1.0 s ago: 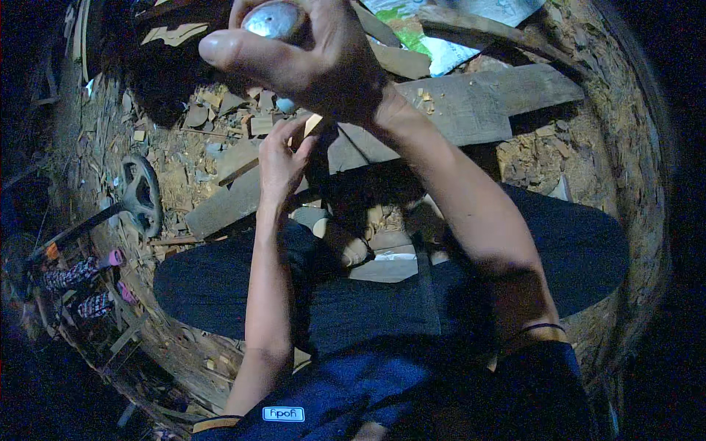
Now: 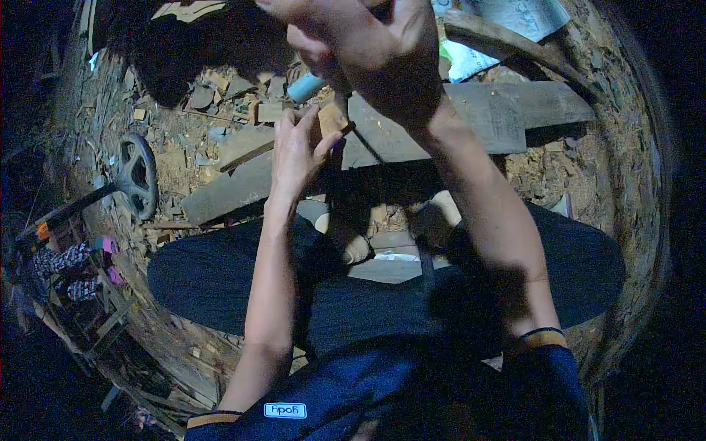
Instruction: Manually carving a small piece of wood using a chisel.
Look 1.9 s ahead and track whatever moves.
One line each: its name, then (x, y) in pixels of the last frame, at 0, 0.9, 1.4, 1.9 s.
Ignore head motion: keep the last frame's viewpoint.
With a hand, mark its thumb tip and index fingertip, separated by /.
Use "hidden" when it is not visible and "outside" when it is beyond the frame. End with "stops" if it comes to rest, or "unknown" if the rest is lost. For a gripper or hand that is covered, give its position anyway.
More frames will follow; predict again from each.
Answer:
wooden-handled chisel: (343, 73) (325, 64) (277, 55) (238, 92)
small light wood block: (332, 119) (335, 117) (322, 135) (322, 135)
left hand: (335, 136)/(315, 107) (336, 132)/(325, 100) (280, 124)/(260, 74) (288, 75)/(268, 33)
right hand: outside/(306, 16) outside/(292, 28) (196, 102)/(218, 56) (356, 70)/(332, 45)

